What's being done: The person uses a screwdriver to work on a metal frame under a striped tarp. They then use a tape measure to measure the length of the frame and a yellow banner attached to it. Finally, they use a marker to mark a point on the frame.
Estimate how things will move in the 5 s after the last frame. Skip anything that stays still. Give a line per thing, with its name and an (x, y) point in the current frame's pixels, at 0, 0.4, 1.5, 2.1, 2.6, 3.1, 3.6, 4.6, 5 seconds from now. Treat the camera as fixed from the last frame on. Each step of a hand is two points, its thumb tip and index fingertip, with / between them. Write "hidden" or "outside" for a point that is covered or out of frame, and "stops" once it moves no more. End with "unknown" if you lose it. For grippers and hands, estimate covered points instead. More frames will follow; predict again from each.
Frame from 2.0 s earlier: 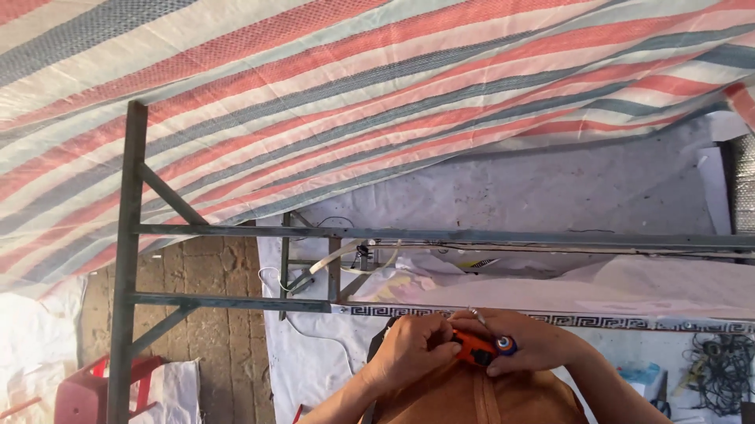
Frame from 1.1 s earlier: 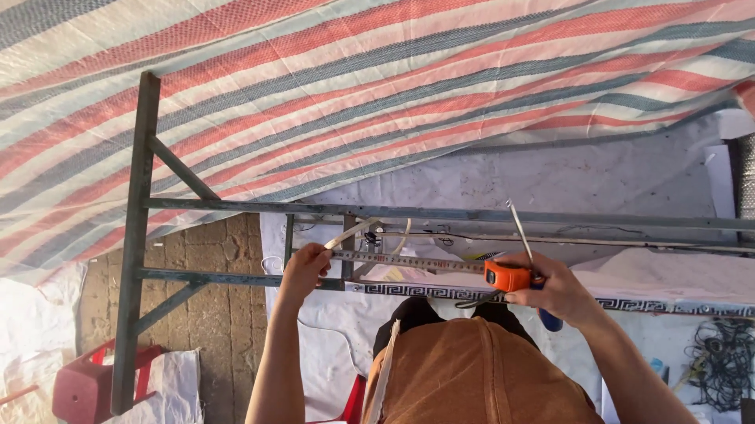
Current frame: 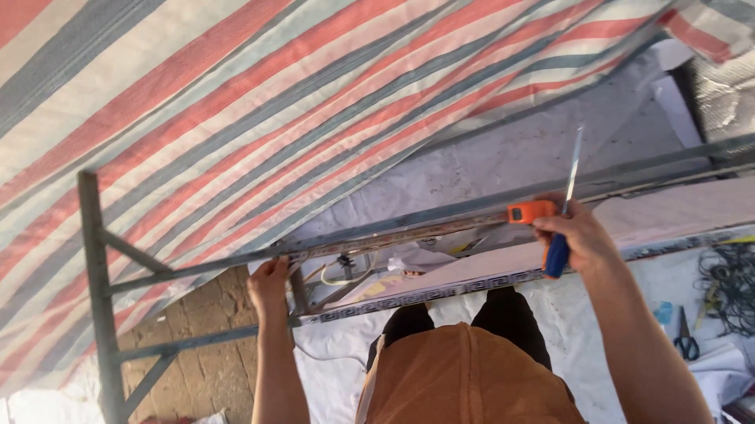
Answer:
orange tape measure: (532, 212) (716, 157) outside outside outside outside outside (492, 325) (449, 307)
blue-handled screwdriver: (563, 226) (754, 173) outside outside outside outside outside (466, 326) (431, 292)
left hand: (284, 260)/(282, 265) (266, 261)/(264, 271) (591, 148)/(594, 120) (530, 154)/(537, 132) (545, 150)/(543, 137) (628, 119)/(631, 104) (658, 273)/(653, 256) (438, 406)/(425, 395) (386, 334)/(382, 321)
right hand: (540, 226)/(540, 201) (729, 170)/(721, 150) outside outside outside outside outside (515, 343)/(485, 326) (464, 338)/(439, 302)

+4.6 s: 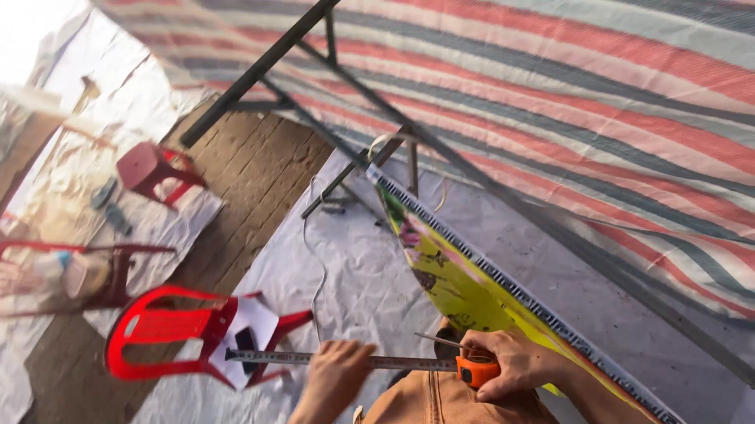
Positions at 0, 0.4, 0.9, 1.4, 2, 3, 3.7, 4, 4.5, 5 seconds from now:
orange tape measure: (478, 369) (472, 320) (382, 260) (338, 222) (345, 229) (375, 223) (381, 227) (395, 234) (486, 337) (553, 391)
blue-handled screwdriver: (460, 346) (471, 296) (392, 239) (350, 213) (360, 225) (396, 215) (400, 220) (415, 229) (510, 337) (581, 383)
left hand: (369, 363)/(372, 346) (406, 280)/(414, 269) (373, 196)/(384, 197) (353, 204)/(365, 212) (432, 129)/(437, 131) (441, 162)/(445, 164) (445, 167)/(451, 167) (452, 164)/(455, 166) (554, 263)/(567, 259) (632, 287)/(634, 282)
right hand: (483, 399)/(472, 364) (463, 349)/(465, 308) (358, 265)/(385, 236) (313, 221)/(357, 214) (326, 222)/(360, 214) (358, 215)/(396, 216) (359, 213)/(408, 212) (380, 226)/(403, 229) (470, 330)/(501, 330) (541, 390)/(582, 385)

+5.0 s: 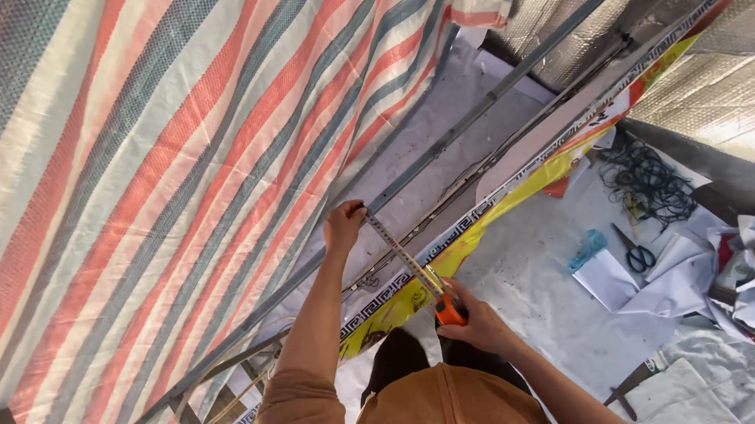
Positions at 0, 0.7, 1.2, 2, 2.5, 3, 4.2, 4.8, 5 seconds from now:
orange tape measure: (449, 311) (431, 293) (438, 299) (642, 202) (630, 133) (618, 115) outside outside outside
blue-handled screwdriver: (441, 286) (440, 281) (439, 277) (656, 193) (636, 119) (619, 103) outside outside outside
left hand: (362, 211)/(360, 205) (374, 218)/(372, 212) (372, 226)/(373, 218) (540, 87)/(533, 76) (546, 50)/(539, 50) (552, 43)/(541, 45) outside outside outside
right hand: (444, 333)/(444, 282) (417, 315)/(418, 262) (434, 317)/(436, 281) (640, 216)/(634, 187) (623, 149)/(623, 109) (611, 135)/(600, 95) outside outside outside

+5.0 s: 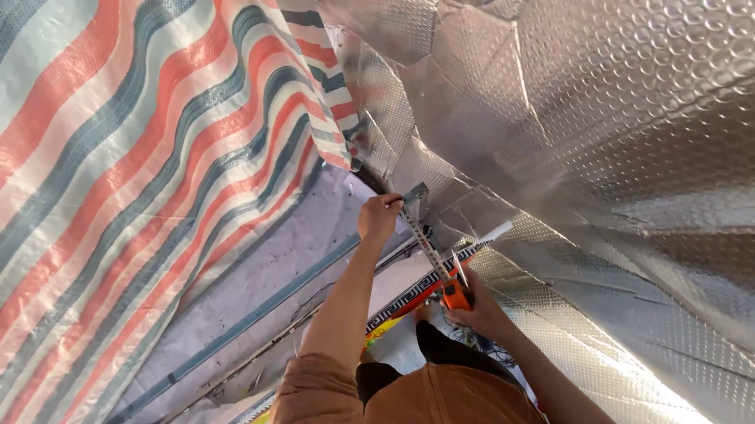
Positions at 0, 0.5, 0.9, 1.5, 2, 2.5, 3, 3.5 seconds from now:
orange tape measure: (457, 296) (456, 283) (437, 333) outside outside outside outside outside
blue-handled screwdriver: (465, 283) (458, 265) (411, 334) outside outside outside outside outside
left hand: (399, 205)/(399, 201) (396, 211)/(395, 207) (379, 321)/(381, 322) outside outside outside outside outside
right hand: (448, 319)/(456, 268) (443, 300)/(443, 261) (449, 364)/(423, 325) outside outside outside outside outside

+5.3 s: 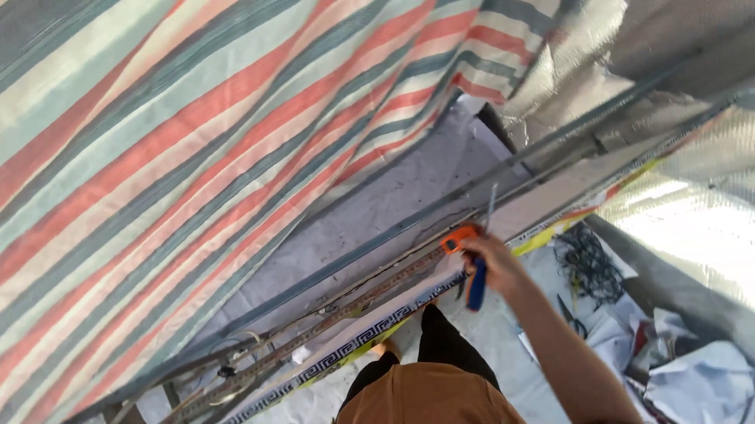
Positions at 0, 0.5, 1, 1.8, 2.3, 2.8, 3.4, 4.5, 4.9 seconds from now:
orange tape measure: (460, 238) (552, 200) (687, 129) outside outside (679, 123) (518, 303) outside outside
blue-handled screwdriver: (481, 261) (574, 223) (710, 155) outside outside (732, 141) (504, 294) outside outside
right hand: (460, 241)/(468, 233) (561, 194)/(564, 185) (699, 128)/(693, 123) outside outside (692, 144)/(665, 124) (542, 313)/(493, 298) outside outside

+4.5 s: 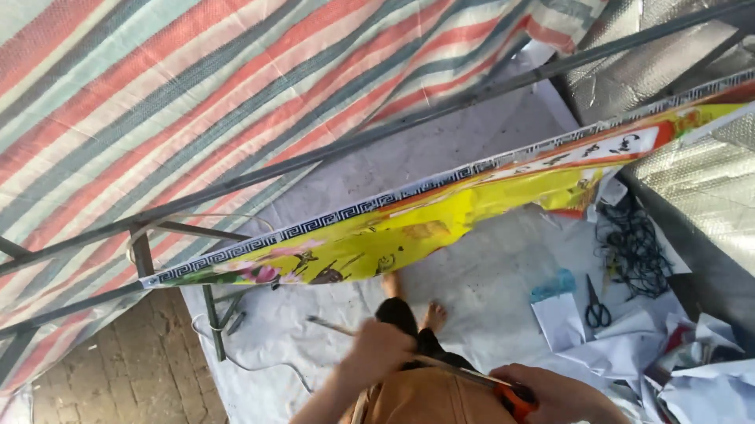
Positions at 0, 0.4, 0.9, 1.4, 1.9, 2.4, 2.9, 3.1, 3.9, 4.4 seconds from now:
orange tape measure: (517, 399) (434, 395) (236, 361) (212, 314) (228, 320) (226, 321) (229, 320) (229, 320) (217, 328) (329, 344)
blue-handled screwdriver: (501, 382) (425, 372) (253, 340) (215, 336) (234, 339) (238, 338) (240, 336) (242, 337) (290, 333) (325, 330)
left hand: (402, 351)/(399, 344) (293, 346)/(290, 341) (184, 306)/(181, 279) (210, 233)/(210, 215) (214, 228)/(219, 227) (209, 229)/(215, 228) (211, 229)/(216, 226) (209, 228)/(215, 226) (187, 223)/(197, 217) (306, 275)/(310, 257)
right hand: (524, 417)/(494, 385) (444, 414)/(422, 379) (244, 385)/(255, 342) (182, 316)/(208, 293) (208, 332)/(232, 291) (208, 335)/(238, 294) (212, 334)/(241, 294) (213, 335)/(243, 296) (201, 347)/(222, 311) (315, 363)/(335, 319)

